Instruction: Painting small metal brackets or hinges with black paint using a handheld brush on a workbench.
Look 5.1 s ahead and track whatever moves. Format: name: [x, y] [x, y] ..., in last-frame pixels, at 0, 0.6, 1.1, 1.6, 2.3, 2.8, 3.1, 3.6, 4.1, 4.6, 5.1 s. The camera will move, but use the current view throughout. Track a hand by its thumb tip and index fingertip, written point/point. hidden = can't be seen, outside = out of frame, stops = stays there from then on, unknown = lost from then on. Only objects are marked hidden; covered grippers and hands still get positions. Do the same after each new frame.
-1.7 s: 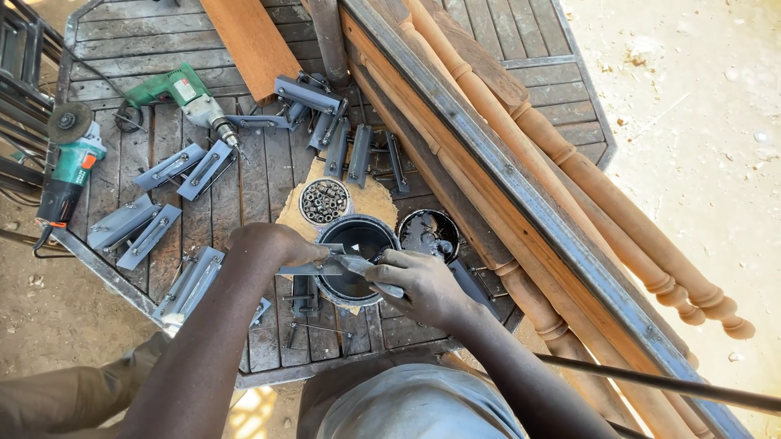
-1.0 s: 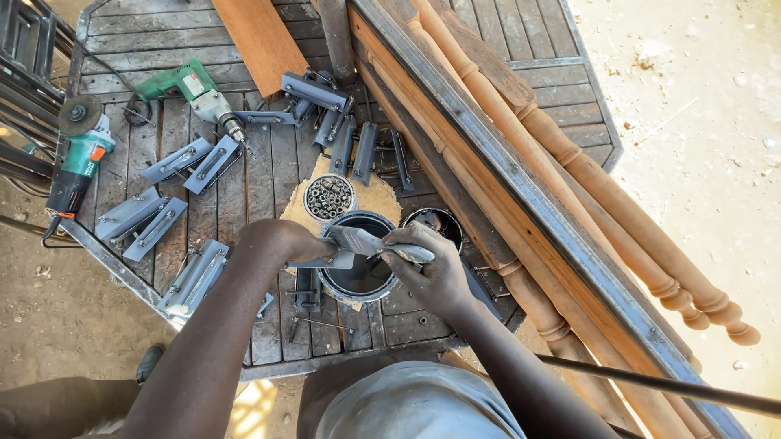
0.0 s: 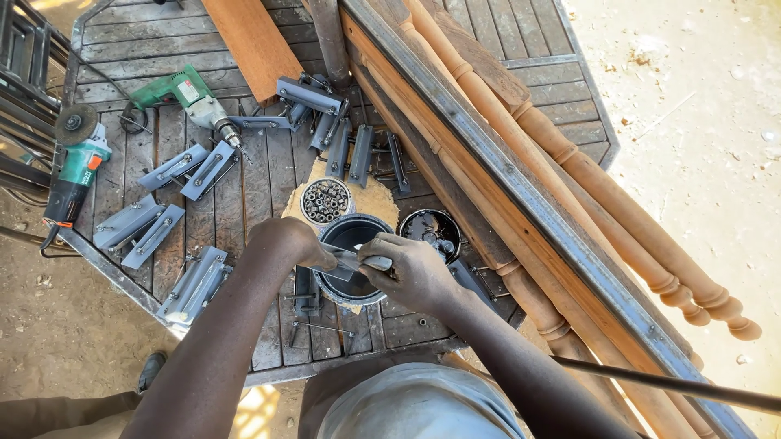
paintbrush: [362, 261] [373, 254] [414, 228] [433, 246] [419, 275] stops
gray angle bracket with two holes: [336, 262] [333, 253] [309, 251] [276, 323] [245, 329] [217, 274] [235, 250] [264, 234] [283, 230] [283, 237] [284, 241]
gray bracket plate with bolts: hidden hidden hidden hidden hidden [300, 323] [306, 262] [264, 219] [274, 227] [270, 233] [273, 238]
left hand: [347, 273]/[298, 249] [339, 254]/[293, 246] [312, 245]/[269, 258] [274, 341]/[282, 343] [260, 354]/[242, 344] [227, 320]/[194, 280] [232, 297]/[209, 244] [257, 284]/[239, 226] [267, 279]/[255, 217] [267, 285]/[256, 221] [269, 290]/[258, 226]
right hand: [366, 262]/[359, 254] [376, 257]/[373, 246] [422, 239]/[419, 230] [446, 263]/[452, 254] [327, 331]/[332, 315] [305, 348]/[310, 328] [306, 291]/[311, 272] [271, 244]/[281, 224] [277, 244]/[287, 220] [271, 259]/[281, 232] [278, 257]/[289, 233]

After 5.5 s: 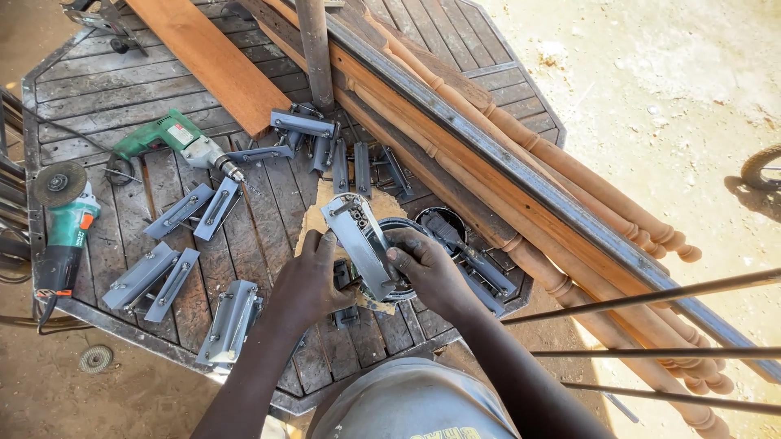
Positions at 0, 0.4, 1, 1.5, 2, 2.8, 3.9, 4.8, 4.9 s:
gray angle bracket with two holes: [359, 248] [360, 251] [361, 254] [357, 257] [360, 259] [368, 262] [340, 195] [322, 182] [321, 183]
gray bracket plate with bolts: [376, 237] [377, 241] [382, 244] [373, 247] [365, 255] [372, 259] [341, 185] [325, 188] [324, 190]
left hand: [352, 294]/[333, 236] [351, 293]/[335, 238] [356, 300]/[339, 241] [348, 300]/[329, 238] [353, 303]/[338, 245] [358, 309]/[348, 250] [331, 328]/[310, 311] [305, 348]/[284, 326] [305, 346]/[285, 325]
right hand: [386, 241]/[377, 233] [388, 245]/[378, 235] [389, 253]/[379, 245] [380, 260]/[376, 248] [370, 271]/[368, 262] [369, 288]/[377, 254] [351, 206]/[354, 176] [339, 183]/[332, 157] [343, 181]/[330, 157]

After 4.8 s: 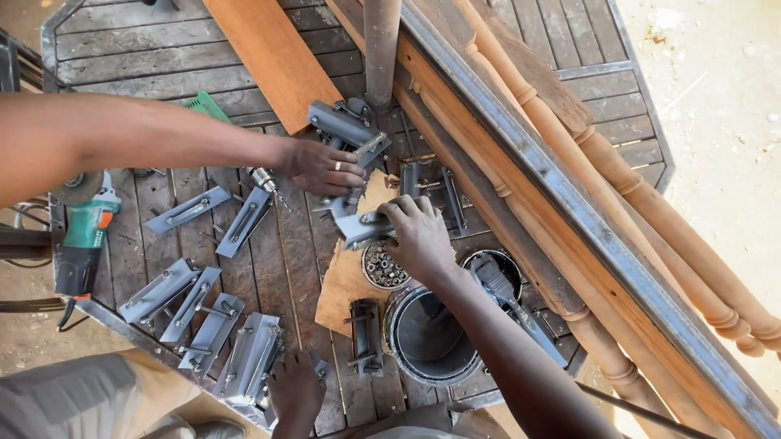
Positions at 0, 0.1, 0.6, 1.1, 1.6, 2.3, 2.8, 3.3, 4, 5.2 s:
gray angle bracket with two holes: [366, 227] [365, 230] [356, 219] [308, 207] [327, 237] stops
gray bracket plate with bolts: [369, 234] [368, 238] [357, 226] [309, 210] [326, 241] stops
gray bolted bracket pair: [317, 367] [317, 367] [317, 367] [317, 367] [314, 368] [339, 407] [340, 412] [344, 425] [347, 414] [299, 365]
left hand: [322, 385]/[304, 359] [323, 384]/[305, 359] [325, 387]/[306, 359] [328, 387]/[306, 358] [327, 379]/[307, 363] [309, 384]/[319, 384] [344, 399]/[334, 386] [347, 404]/[346, 405] [333, 398]/[345, 393] [316, 372]/[289, 351]
right hand: [387, 244]/[383, 209] [393, 243]/[381, 210] [380, 218]/[364, 199] [315, 209]/[310, 200] [310, 290]/[306, 283] [343, 404]/[355, 370] [355, 398]/[355, 384] [355, 402]/[359, 393] [357, 391]/[365, 378] [362, 416]/[370, 390]

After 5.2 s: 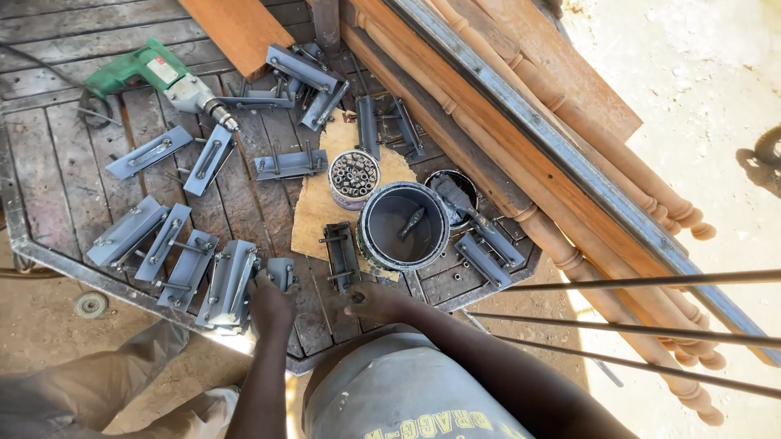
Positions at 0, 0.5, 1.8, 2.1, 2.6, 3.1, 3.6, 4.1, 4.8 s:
dark unpainted metal bracket: [342, 256] [341, 253] [345, 311] [346, 301] [345, 307] [348, 296] [335, 301] [324, 291] [300, 296]
long dark bolt: hidden hidden hidden hidden hidden [345, 227] [349, 243] [328, 253] [328, 253]
left hand: [297, 289]/[268, 275] [348, 270]/[331, 270] [308, 273]/[334, 271] [322, 273]/[322, 272] [313, 277]/[321, 281] [321, 256]/[314, 262] [304, 268]/[305, 271] [316, 288]/[318, 281] [281, 284]/[277, 278]
right hand: [345, 305]/[350, 291] [356, 289]/[365, 276] [335, 294]/[341, 289] [347, 290]/[352, 277] [347, 300]/[349, 292] [367, 260]/[361, 275] [352, 270]/[350, 271] [332, 305]/[340, 291] [340, 310]/[345, 288]

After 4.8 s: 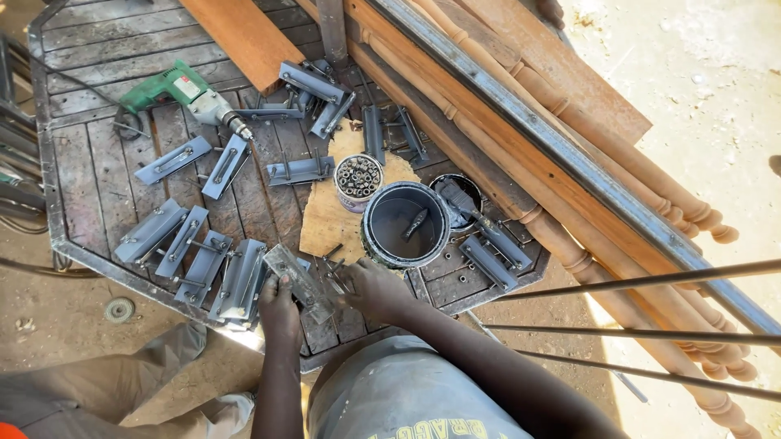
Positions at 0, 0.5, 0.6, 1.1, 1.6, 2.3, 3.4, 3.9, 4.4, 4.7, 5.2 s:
paintbrush: [484, 222] [484, 222] [484, 222] [484, 222] [484, 222] [479, 208] [475, 184] [449, 183] [408, 209] [394, 218] [417, 205]
dark unpainted metal bracket: [299, 284] [332, 257] [339, 259] [346, 249] [352, 257] [356, 262] [390, 223] [369, 237] [357, 252] [357, 248] [364, 235]
left hand: [283, 276]/[281, 272] [326, 260]/[330, 262] [323, 265]/[326, 268] [338, 279]/[348, 287] [342, 278]/[350, 294] [359, 279]/[365, 294] [391, 254]/[397, 269] [372, 265]/[382, 270] [361, 279]/[365, 279] [360, 277]/[369, 281] [358, 264]/[371, 278]
right hand: [336, 298]/[343, 279] [334, 290]/[344, 277] [341, 280]/[342, 272] [339, 266]/[336, 273] [351, 272]/[353, 289] [481, 220]/[487, 216] [469, 177]/[471, 178] [450, 190]/[441, 178] [397, 212]/[402, 205] [389, 222]/[406, 219] [415, 200]/[415, 199]

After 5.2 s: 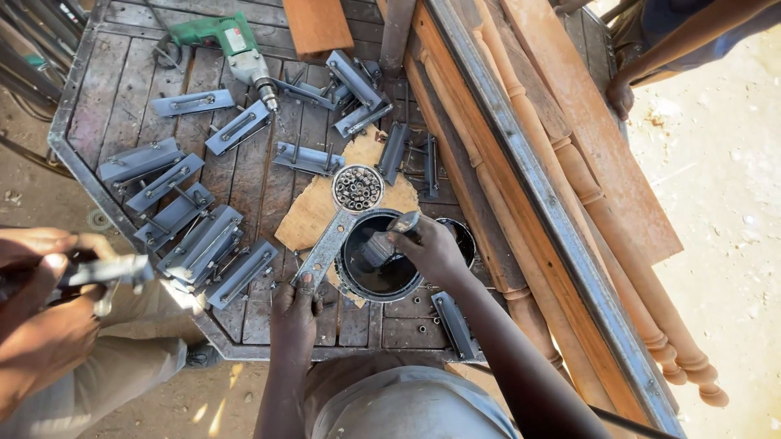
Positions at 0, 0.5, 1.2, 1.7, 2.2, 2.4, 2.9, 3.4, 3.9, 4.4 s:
paintbrush: [388, 240] [414, 242] [421, 234] [411, 229] [437, 220] [454, 209] [474, 206] [424, 236] [467, 207] [452, 234]
dark unpainted metal bracket: [325, 249] [342, 253] [347, 259] [353, 264] [361, 254] [361, 253] [365, 251] [354, 259] [370, 252] [366, 256]
left hand: [306, 275]/[314, 294] [315, 273]/[328, 291] [320, 274]/[330, 276] [328, 272]/[343, 284] [333, 269]/[346, 273] [329, 269]/[341, 273] [336, 274]/[342, 276] [349, 273]/[355, 279] stops
right hand: [389, 234]/[392, 232] [413, 231]/[422, 243] [430, 215]/[424, 222] [411, 211]/[409, 219] [439, 205]/[435, 210] [457, 196]/[449, 203] [474, 190]/[469, 203] [412, 213]/[415, 224] [462, 192]/[462, 202] [444, 224]/[442, 224]

